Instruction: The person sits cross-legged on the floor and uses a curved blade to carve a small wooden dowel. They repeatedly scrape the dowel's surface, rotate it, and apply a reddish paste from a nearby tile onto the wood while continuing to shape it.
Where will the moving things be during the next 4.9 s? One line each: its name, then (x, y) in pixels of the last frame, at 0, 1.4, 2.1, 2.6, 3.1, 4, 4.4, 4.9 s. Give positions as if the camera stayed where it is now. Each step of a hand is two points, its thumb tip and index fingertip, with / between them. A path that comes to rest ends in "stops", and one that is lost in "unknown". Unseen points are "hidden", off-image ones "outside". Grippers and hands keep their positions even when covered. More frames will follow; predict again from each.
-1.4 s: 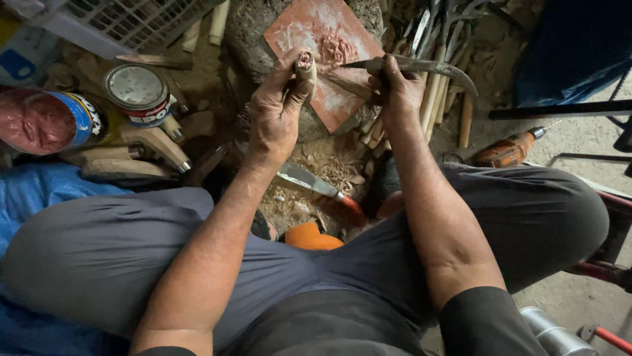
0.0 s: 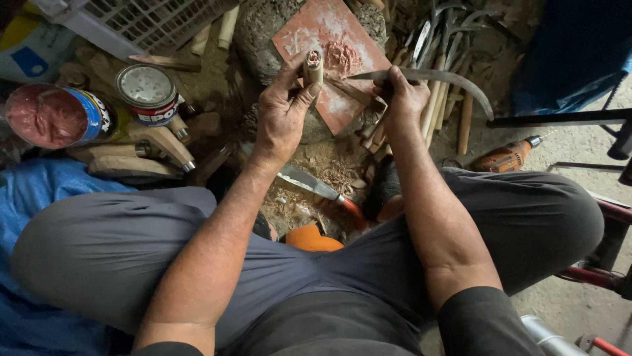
short wooden dowel handle: (312, 73) (332, 77) (329, 79) (334, 87) (339, 88) (342, 105) stops
curved metal sickle blade: (434, 75) (504, 117) (424, 196) (529, 128) (530, 121) (566, 116) (551, 102) (542, 114)
left hand: (319, 85)/(314, 50) (337, 90)/(334, 49) (335, 92)/(331, 52) (347, 103)/(344, 55) (348, 115)/(343, 62) (356, 119)/(354, 75) (354, 123)/(358, 88) (351, 119)/(357, 90)
right hand: (395, 55)/(394, 60) (441, 80)/(447, 77) (362, 141)/(367, 124) (480, 100)/(487, 96) (472, 102)/(480, 89) (534, 98)/(544, 90) (497, 97)/(496, 94) (489, 104)/(490, 96)

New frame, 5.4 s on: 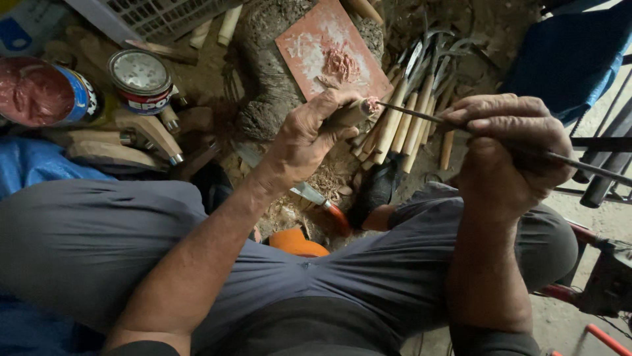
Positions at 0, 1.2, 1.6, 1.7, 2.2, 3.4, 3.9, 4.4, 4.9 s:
curved metal sickle blade: (523, 149) (537, 137) (537, 124) (539, 121) (549, 130) (543, 119) (551, 124) (556, 124) (579, 120)
left hand: (352, 128)/(362, 96) (349, 127)/(362, 94) (349, 128)/(359, 90) (350, 128)/(356, 89) (347, 125)/(357, 93) (342, 118)/(358, 89) (342, 125)/(361, 89) (346, 124)/(360, 88) (341, 122)/(359, 87)
right hand: (483, 138)/(484, 127) (487, 121)/(492, 112) (496, 112)/(500, 105) (496, 109)/(501, 102) (522, 110)/(516, 102) (510, 103)/(518, 97) (522, 116)/(520, 104) (531, 112)/(526, 105) (504, 108)/(507, 106)

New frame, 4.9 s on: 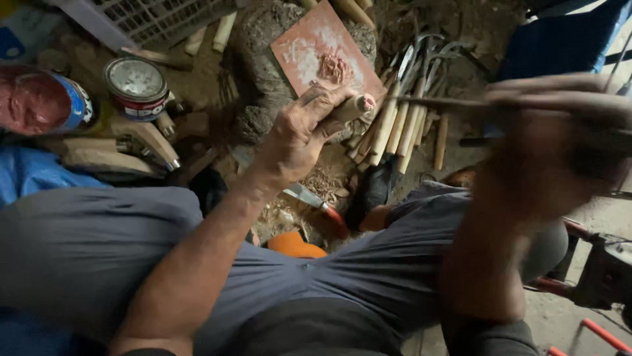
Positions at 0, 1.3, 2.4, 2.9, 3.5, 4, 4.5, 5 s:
short wooden dowel handle: (342, 115) (346, 119) (342, 115) (338, 117) (342, 119) (341, 117) (331, 110) (318, 107)
curved metal sickle blade: (563, 119) (543, 134) (541, 136) (517, 148) (540, 133) (536, 135) (518, 106) (487, 102)
left hand: (337, 125)/(353, 91) (337, 121)/(356, 92) (342, 128)/(352, 90) (340, 127)/(352, 91) (343, 131)/(352, 94) (342, 132)/(351, 95) (333, 123)/(344, 90) (330, 115)/(334, 85)
right hand: (493, 109)/(495, 107) (492, 119)/(497, 111) (513, 124)/(513, 114) (482, 119)/(484, 114) (506, 117)/(504, 113) (505, 115)/(508, 109) (470, 96)/(467, 99) (427, 89)/(425, 90)

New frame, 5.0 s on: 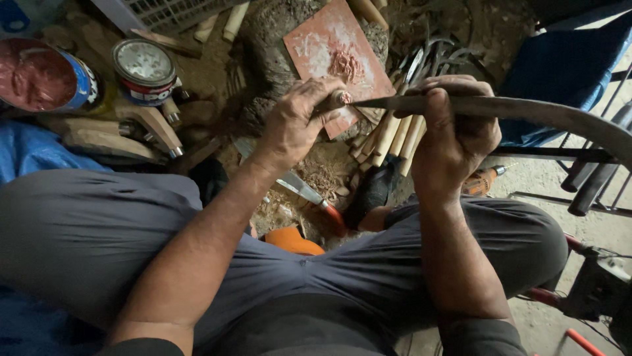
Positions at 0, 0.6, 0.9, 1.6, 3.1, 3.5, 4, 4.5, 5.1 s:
short wooden dowel handle: (328, 103) (333, 104) (337, 106) (346, 109) (384, 169) (360, 166) (350, 176) (350, 179) (346, 139)
curved metal sickle blade: (499, 108) (500, 117) (497, 121) (513, 99) (612, 63) (495, 33) (456, 30) (455, 35) (460, 40)
left hand: (338, 112)/(345, 82) (342, 116)/(349, 88) (349, 121)/(351, 90) (360, 116)/(353, 84) (401, 184)/(396, 147) (385, 147)/(396, 129) (379, 157)/(385, 134) (375, 148)/(383, 150) (369, 131)/(373, 105)
right hand: (440, 91)/(438, 92) (436, 98)/(438, 94) (417, 97)/(421, 97) (485, 90)/(470, 72) outside/(562, 97) (548, 13)/(500, 17) (504, 18)/(483, 2) (497, 9)/(477, 10) (506, 6)/(471, 4)

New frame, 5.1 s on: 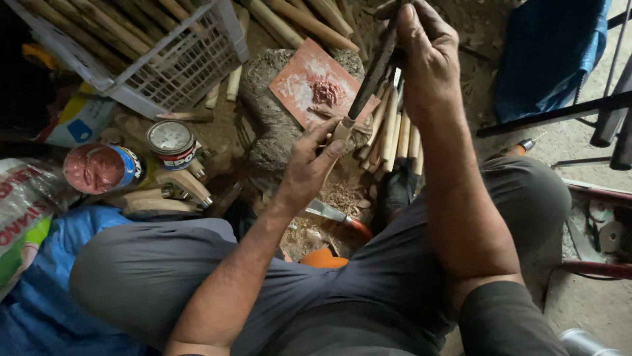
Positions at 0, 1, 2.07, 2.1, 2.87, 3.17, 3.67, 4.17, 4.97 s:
short wooden dowel handle: (330, 153) hidden hidden hidden hidden hidden (328, 147) (332, 141) (338, 131)
curved metal sickle blade: (387, 47) hidden hidden hidden hidden (330, 84) (394, 89) (384, 65) (371, 31)
left hand: (345, 141)/(345, 119) (382, 82)/(383, 67) unknown
right hand: (409, 11)/(386, 18) (430, 58)/(433, 63) (551, 14)/(530, 29) (516, 32)/(500, 45) (467, 12)/(458, 31) (343, 93)/(345, 97) (368, 103)/(369, 105) (380, 101)/(382, 100) (366, 116)/(362, 98)

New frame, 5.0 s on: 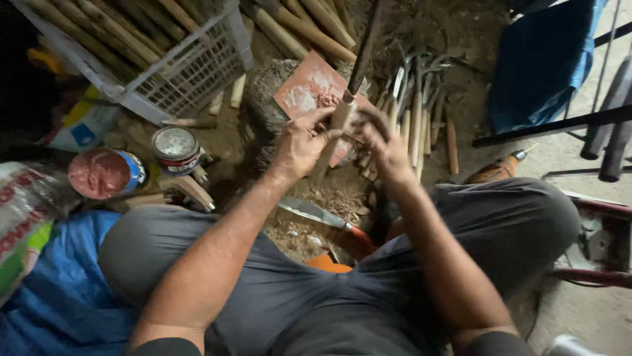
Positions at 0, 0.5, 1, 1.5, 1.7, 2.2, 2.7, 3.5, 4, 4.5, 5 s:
short wooden dowel handle: (334, 136) (346, 134) (345, 129) (321, 127) (325, 136) (319, 134) (324, 122) (336, 108) (339, 107) (325, 116) (318, 113)
curved metal sickle blade: (370, 35) (350, 23) (350, 26) (361, 47) (357, 56) (359, 42) (358, 55) (370, 60) (372, 64) (369, 79) (356, 74)
flat wooden paste applicator stick: hidden hidden hidden (351, 133) (352, 136) (354, 128) (378, 111) (374, 113) (375, 113) (366, 122) (344, 147)
left hand: (339, 131)/(336, 106) (343, 125)/(348, 102) (344, 124)/(347, 101) (334, 130)/(335, 98) (333, 126)/(344, 115) (326, 112)/(338, 111) (329, 111)/(338, 95) (347, 117)/(344, 94) (350, 118)/(347, 95) (337, 125)/(333, 103) (332, 120)/(328, 98)
right hand: (364, 122)/(360, 103) (335, 154)/(338, 129) (335, 152)/(335, 125) (359, 136)/(363, 124) (355, 142)/(359, 127) (363, 134)/(362, 130) (390, 132)/(391, 116) (387, 135)/(387, 120) (390, 134)/(390, 121) (377, 137)/(377, 128) (367, 158)/(366, 144)

